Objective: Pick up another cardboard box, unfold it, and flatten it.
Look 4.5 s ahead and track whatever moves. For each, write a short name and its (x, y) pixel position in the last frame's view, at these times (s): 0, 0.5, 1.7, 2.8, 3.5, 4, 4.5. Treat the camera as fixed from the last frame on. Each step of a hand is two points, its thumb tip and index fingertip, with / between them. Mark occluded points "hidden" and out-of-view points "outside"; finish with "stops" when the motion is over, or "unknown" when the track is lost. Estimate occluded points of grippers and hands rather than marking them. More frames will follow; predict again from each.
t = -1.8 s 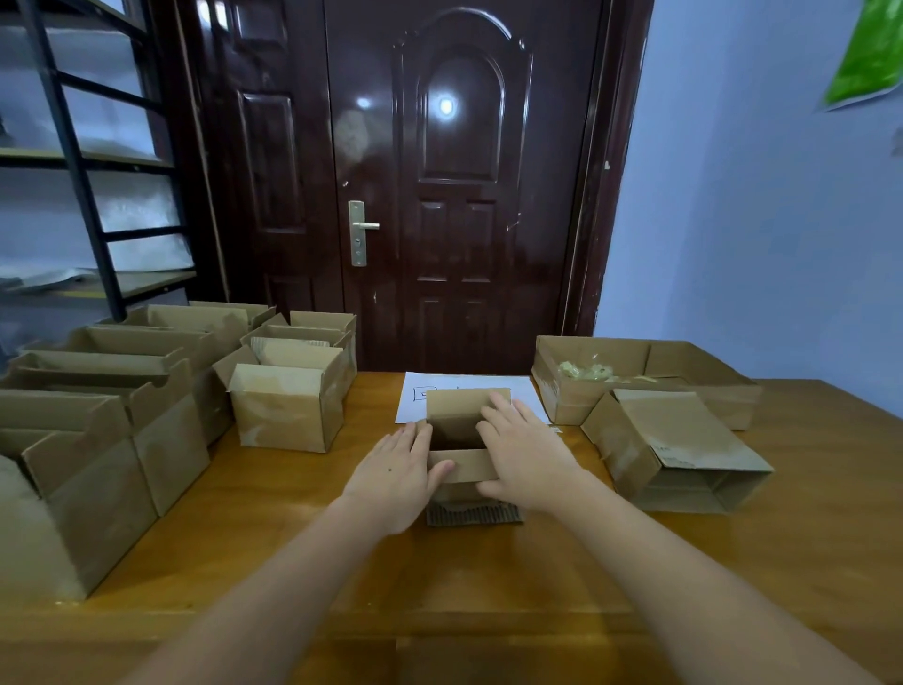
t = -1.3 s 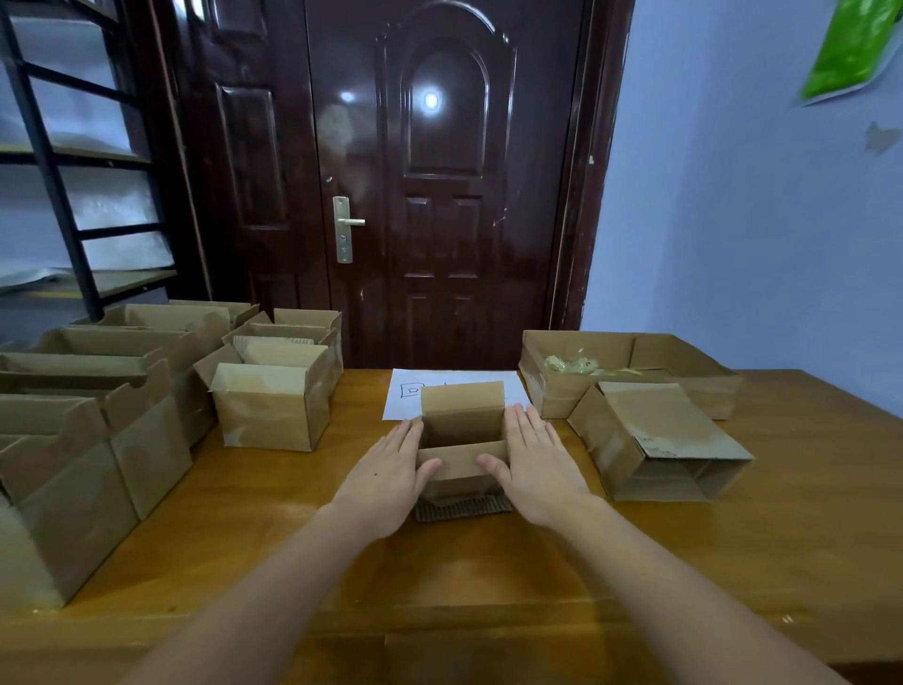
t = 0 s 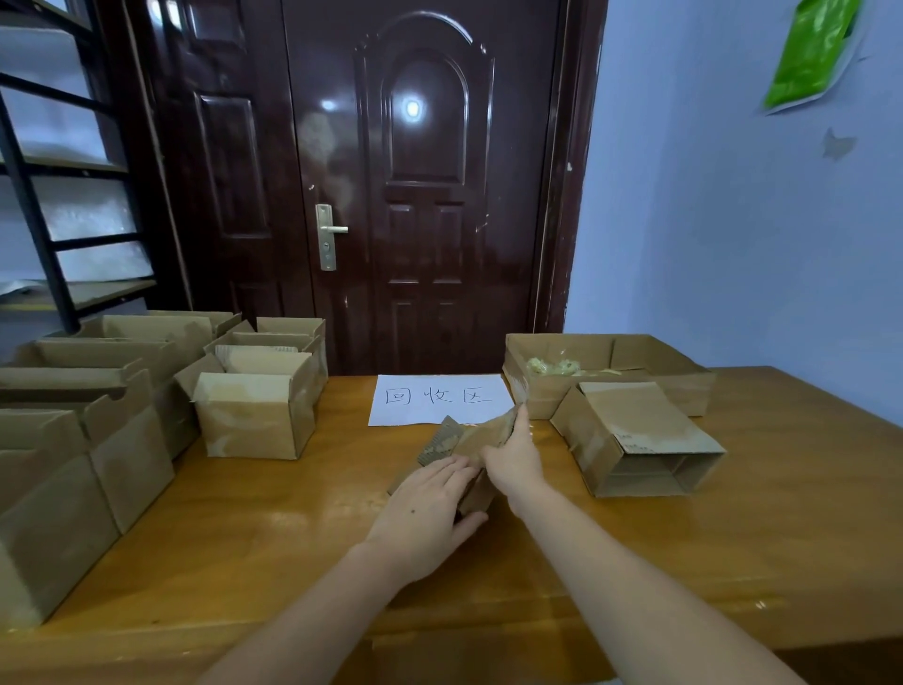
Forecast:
small brown cardboard box: (467, 452) (454, 439) (448, 500) (449, 486) (509, 401) (620, 439) (614, 456)
left hand: (486, 506)/(480, 454) (426, 406)/(394, 405) (422, 483)/(406, 457) (413, 495)/(421, 476) (512, 428)/(502, 405) (631, 453)/(617, 435) (632, 472)/(618, 453)
right hand: (486, 447)/(526, 401) (479, 421)/(503, 371) (462, 489)/(461, 472) (488, 479)/(511, 486) (549, 393)/(557, 374) (657, 436)/(662, 418) (645, 456)/(660, 444)

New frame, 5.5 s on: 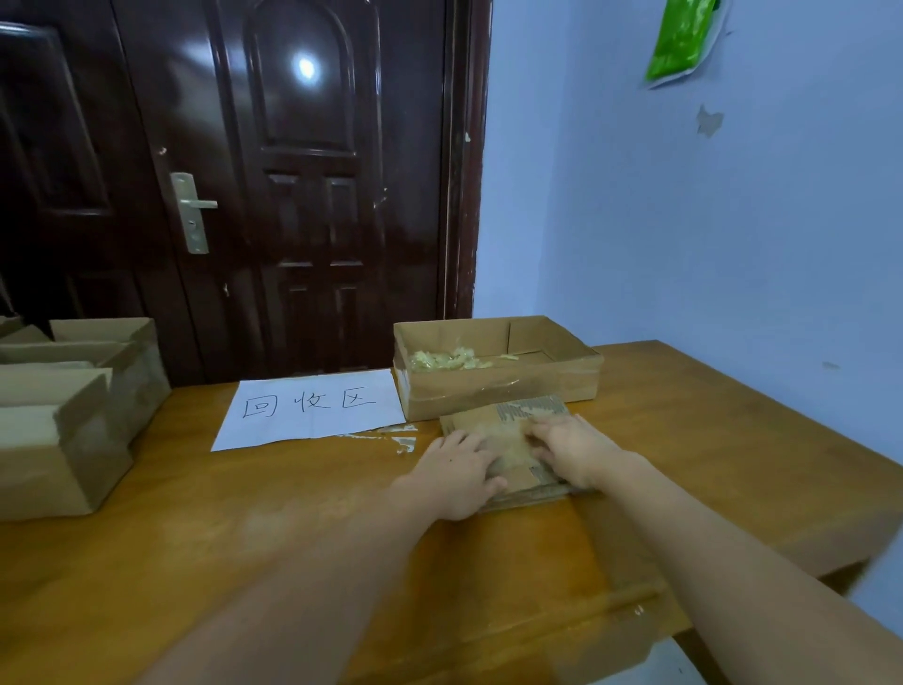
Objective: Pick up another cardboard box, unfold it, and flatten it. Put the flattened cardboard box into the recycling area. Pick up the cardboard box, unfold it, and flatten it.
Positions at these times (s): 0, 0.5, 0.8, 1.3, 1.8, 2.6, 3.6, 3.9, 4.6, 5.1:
small brown cardboard box: (509, 443) (534, 412) stops
small brown cardboard box: (56, 442) (56, 442) (56, 442) (102, 430) (171, 452) (290, 470) (287, 452) (293, 447) (292, 413) (302, 492)
strip of clear packing tape: hidden hidden hidden hidden hidden hidden hidden hidden (226, 442) (244, 456)
left hand: (506, 473)/(497, 443) (341, 435)/(329, 394) (112, 444)/(99, 389) (23, 448)/(13, 390) (78, 460)/(85, 406) (261, 481)/(255, 457) (193, 493)/(93, 458) (244, 538)/(190, 479) (222, 493)/(133, 399) (236, 515)/(210, 458)
right hand: (534, 444)/(526, 426) (372, 412)/(365, 373) (172, 445)/(170, 397) (45, 422)/(30, 410) (151, 445)/(113, 417) (259, 489)/(288, 416) (277, 456)/(338, 398) (287, 487)/(323, 474) (263, 431)/(320, 366) (283, 484)/(292, 428)

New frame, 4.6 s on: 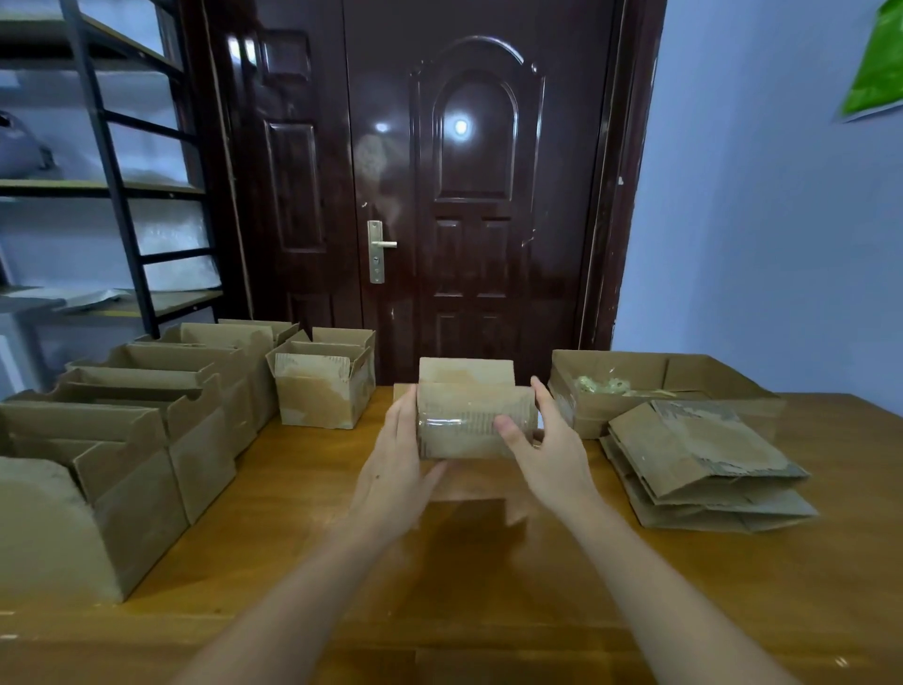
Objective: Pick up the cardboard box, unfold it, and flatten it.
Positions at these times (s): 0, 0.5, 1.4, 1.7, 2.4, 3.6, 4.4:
small brown cardboard box: (473, 415) (470, 485) (473, 496) (475, 498) (475, 495) stops
strip of clear packing tape: (466, 421) (464, 437) (468, 448) stops
left hand: (456, 460)/(412, 381) (462, 479)/(439, 435) (479, 549)/(471, 462) (480, 537)/(470, 466) (494, 548)/(470, 462) (483, 545)/(469, 460) (483, 527)/(470, 460)
right hand: (497, 416)/(533, 373) (491, 464)/(496, 421) (492, 526)/(479, 453) (497, 534)/(482, 455) (490, 529)/(482, 457) (498, 534)/(480, 487) (483, 527)/(479, 516)

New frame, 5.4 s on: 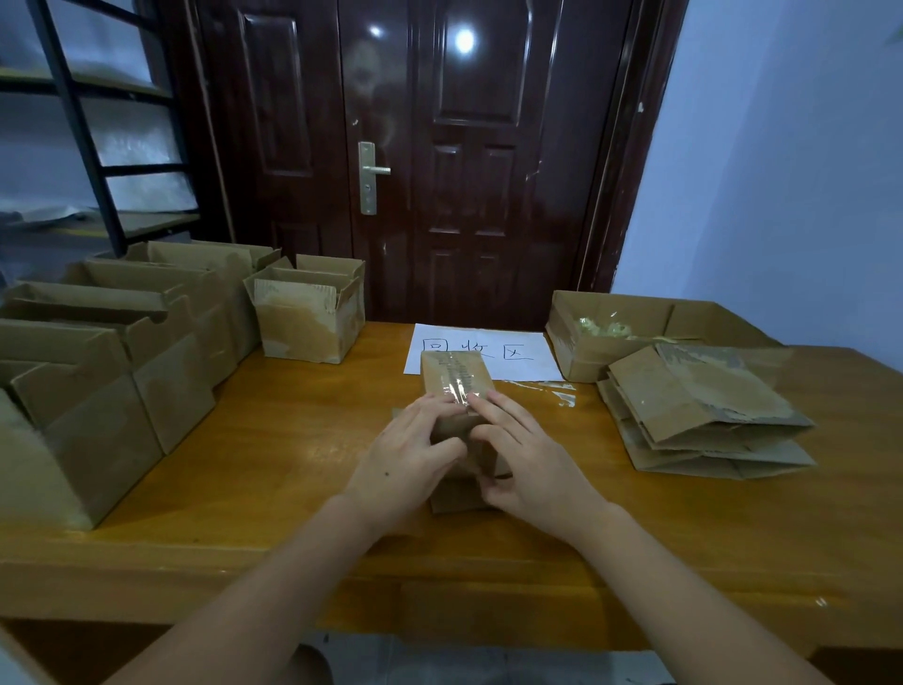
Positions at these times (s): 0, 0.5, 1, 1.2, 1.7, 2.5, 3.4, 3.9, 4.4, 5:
strip of clear packing tape: (457, 386) (457, 384) (456, 384) (459, 386) (464, 391) (435, 399) (440, 387) (448, 389) (487, 379) (479, 376)
left hand: (459, 459)/(449, 454) (457, 453)/(460, 434) (456, 449)/(460, 433) (455, 437)/(461, 426) (484, 446)/(442, 382) (476, 453)/(430, 371) (477, 453)/(431, 372) (474, 451)/(431, 373) (467, 448)/(438, 378) (468, 440)/(440, 366)
right hand: (475, 474)/(466, 438) (479, 446)/(475, 443) (472, 438)/(466, 423) (475, 434)/(471, 412) (449, 411)/(458, 423) (409, 404)/(418, 393) (445, 367)/(447, 376) (440, 376)/(434, 360) (502, 354)/(504, 366) (467, 369)/(481, 380)

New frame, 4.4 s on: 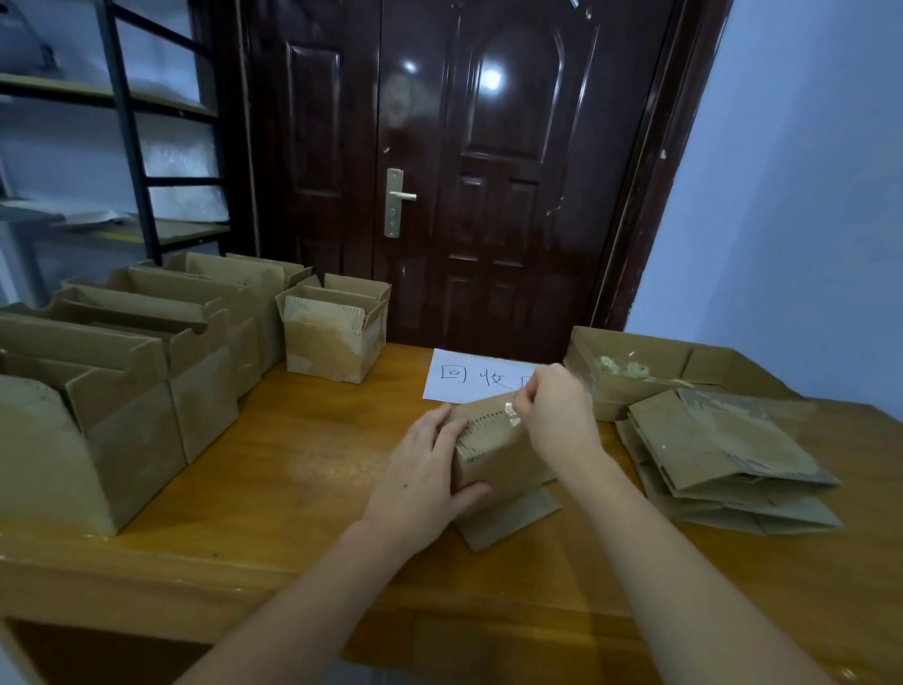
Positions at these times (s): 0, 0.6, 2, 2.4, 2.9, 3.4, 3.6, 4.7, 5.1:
small brown cardboard box: (498, 465) (496, 462) (491, 455) (484, 452) (484, 451) (483, 454) (482, 451) (490, 452) (490, 452)
strip of clear packing tape: (512, 412) (503, 409) (539, 418) (540, 425) (539, 432) (544, 443) (542, 443) (607, 358) (635, 352)
left hand: (489, 481)/(464, 408) (489, 473)/(465, 396) (464, 460)/(460, 385) (455, 463)/(458, 381) (454, 462)/(458, 384) (453, 465)/(459, 388) (450, 464)/(456, 387) (463, 458)/(463, 381) (460, 464)/(463, 387)
right hand: (529, 389)/(531, 401) (492, 401)/(505, 413) (550, 414)/(544, 415) (533, 421)/(528, 418) (543, 429)/(538, 420) (544, 449)/(546, 436) (544, 443)/(542, 426) (614, 358)/(609, 352) (641, 339)/(639, 341)

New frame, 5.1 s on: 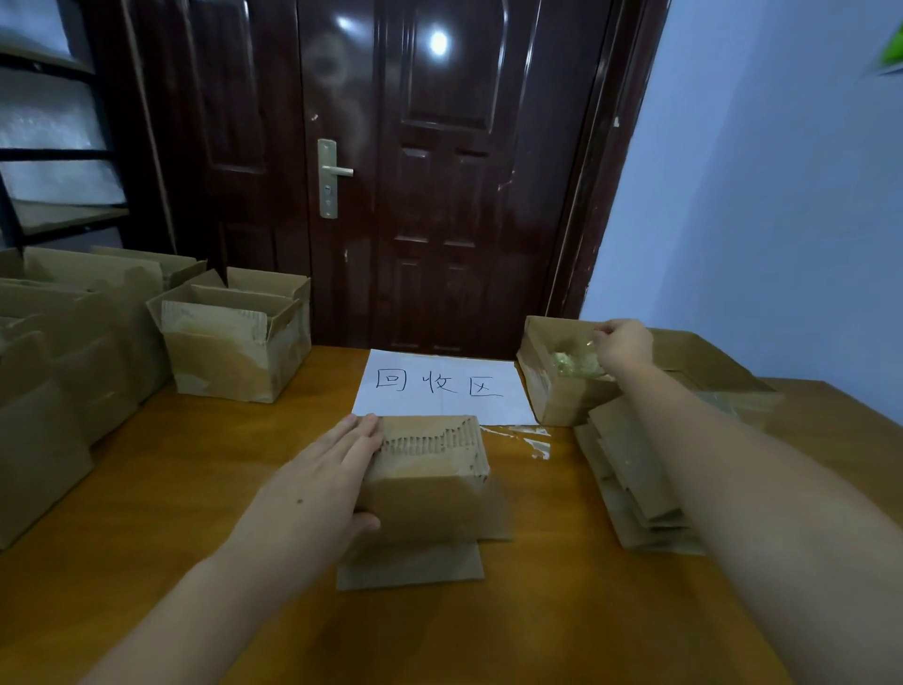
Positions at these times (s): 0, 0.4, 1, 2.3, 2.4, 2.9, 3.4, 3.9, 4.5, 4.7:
small brown cardboard box: (423, 493) (424, 495) (418, 515) (420, 490) (419, 488) (414, 483) (418, 486) (426, 483) (466, 478) (441, 495)
left hand: (387, 510)/(387, 413) (393, 508)/(389, 408) (382, 484)/(387, 456) (435, 518)/(428, 432) (428, 518)/(418, 455) (413, 473)/(360, 419) (428, 471)/(380, 391) (428, 476)/(389, 396) (463, 536)/(487, 466) (472, 549)/(491, 542)
right hand: (600, 333)/(598, 334) (471, 403)/(474, 365) (458, 472)/(449, 448) (431, 519)/(424, 414) (433, 517)/(425, 413) (430, 517)/(413, 431) (420, 516)/(424, 444) (458, 480)/(487, 405) (453, 431)/(484, 416) (453, 438)/(523, 402)

